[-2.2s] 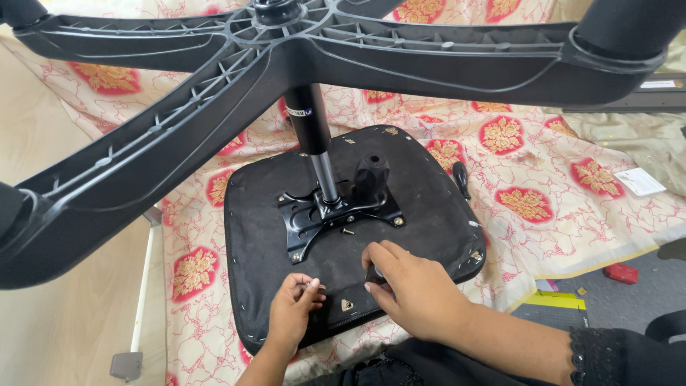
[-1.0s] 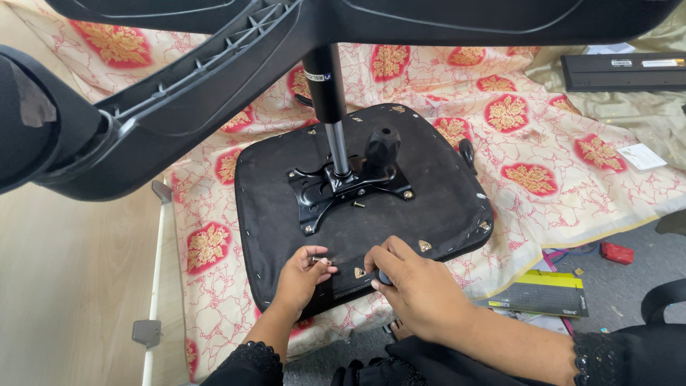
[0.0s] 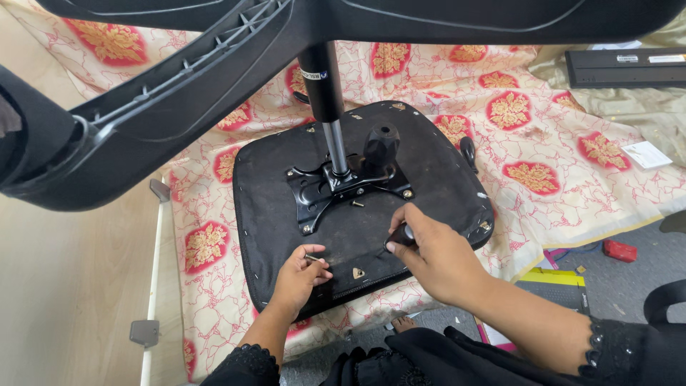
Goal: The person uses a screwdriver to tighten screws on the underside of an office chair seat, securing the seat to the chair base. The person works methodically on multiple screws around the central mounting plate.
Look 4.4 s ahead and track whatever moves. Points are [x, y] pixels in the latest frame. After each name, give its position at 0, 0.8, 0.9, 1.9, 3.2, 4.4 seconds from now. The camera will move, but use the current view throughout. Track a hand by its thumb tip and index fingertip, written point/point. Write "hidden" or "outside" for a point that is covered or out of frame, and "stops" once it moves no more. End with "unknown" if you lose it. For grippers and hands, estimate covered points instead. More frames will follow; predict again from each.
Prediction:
black and red screwdriver: [401, 236] [475, 185] [478, 187] [465, 215] [448, 218] [430, 221]
small bunch of metal screws: [314, 258] [319, 262] [324, 261] [346, 254] [343, 254] [338, 261]
left hand: [322, 261]/[324, 249] [327, 263]/[330, 257] [331, 261]/[333, 256] [343, 268]/[348, 254] [342, 269]/[349, 259] [338, 276]/[345, 266]
right hand: [390, 249]/[399, 228] [479, 173]/[491, 158] [482, 175]/[495, 158] [459, 214]/[467, 194] [440, 205]/[459, 186] [417, 208]/[427, 194]

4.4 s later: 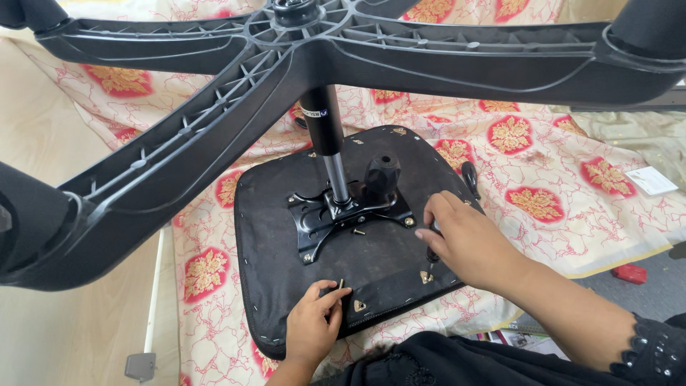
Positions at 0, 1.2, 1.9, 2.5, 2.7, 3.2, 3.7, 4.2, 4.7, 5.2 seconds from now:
black and red screwdriver: [433, 247] [432, 244] [433, 252] [442, 246] [439, 247] [443, 251] [438, 258] [444, 257] [438, 245] [442, 249]
right hand: [419, 234]/[428, 219] [419, 244]/[428, 225] [418, 230]/[418, 223] [445, 246]/[441, 228] [435, 249]/[431, 234] [433, 247]/[433, 220] [450, 259]/[436, 253] [440, 236]/[439, 209] [449, 243]/[426, 235] [436, 229]/[439, 212]

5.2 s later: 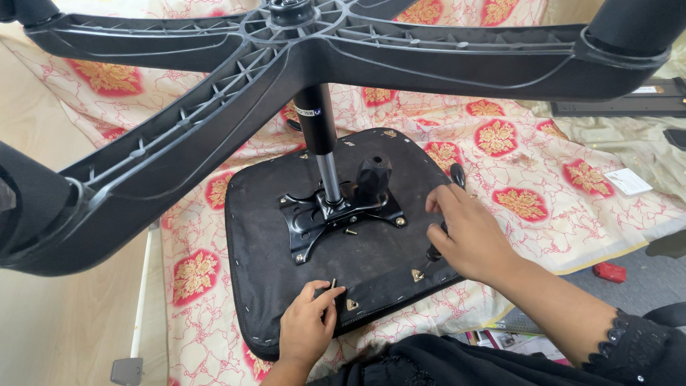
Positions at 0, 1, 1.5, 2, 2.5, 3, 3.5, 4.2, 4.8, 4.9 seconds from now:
black and red screwdriver: [436, 246] [439, 248] [435, 235] [436, 245] [427, 235] [438, 249] [438, 238] [433, 255] [438, 254] [441, 246]
right hand: [431, 225]/[434, 209] [429, 213]/[429, 204] [431, 236]/[431, 226] [422, 209]/[427, 199] [418, 233]/[419, 220] [426, 213]/[430, 200] [436, 238]/[435, 221] [421, 237]/[422, 223] [428, 262]/[426, 240] [426, 245]/[430, 225]

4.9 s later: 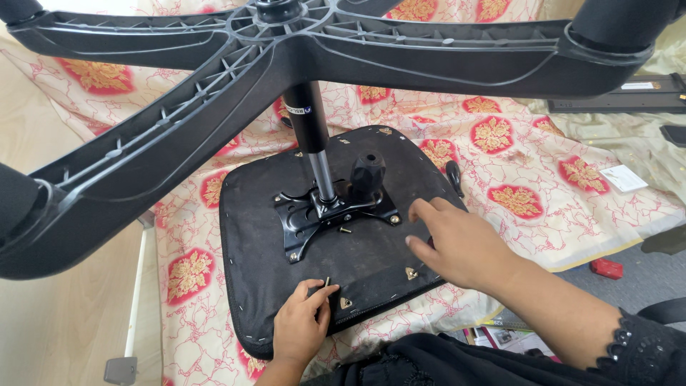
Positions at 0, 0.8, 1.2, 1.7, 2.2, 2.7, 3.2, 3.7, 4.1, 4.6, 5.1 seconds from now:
black and red screwdriver: [429, 244] [435, 248] [441, 246] [424, 249] [424, 231] [436, 243] [422, 233] [426, 242] [419, 238] [420, 236] [428, 245]
right hand: [414, 244]/[418, 223] [424, 224]/[421, 215] [415, 233]/[415, 233] [412, 227]/[414, 209] [414, 239]/[414, 228] [417, 209]/[421, 189] [415, 230]/[413, 214] [414, 227]/[423, 210] [417, 249]/[406, 231] [412, 241]/[408, 223] [418, 225]/[436, 212]

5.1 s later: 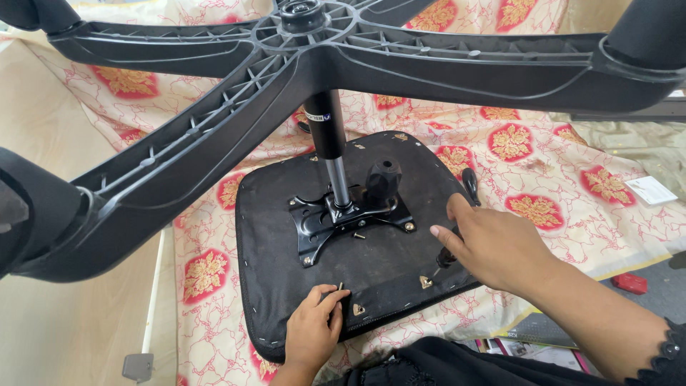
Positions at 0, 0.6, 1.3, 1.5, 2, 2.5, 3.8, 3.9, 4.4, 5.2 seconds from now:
right hand: [439, 232]/[457, 219] [448, 233]/[450, 218] [439, 262]/[438, 241] [431, 257]/[438, 241] [453, 245]/[443, 234] [445, 243]/[444, 228] [447, 245]/[447, 235] [440, 238]/[442, 230] [433, 224]/[441, 209] [447, 223]/[447, 211]

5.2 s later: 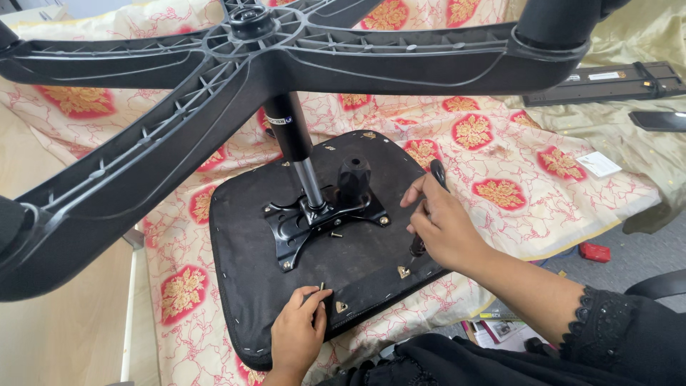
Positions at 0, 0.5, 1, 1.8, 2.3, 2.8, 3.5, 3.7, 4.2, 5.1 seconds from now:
right hand: [415, 214]/[414, 202] [413, 215]/[420, 198] [409, 220]/[414, 206] [403, 239]/[405, 225] [420, 242]/[413, 228] [402, 222]/[400, 204] [408, 231]/[409, 222] [409, 209]/[411, 201] [409, 233]/[408, 219] [411, 233]/[407, 215]

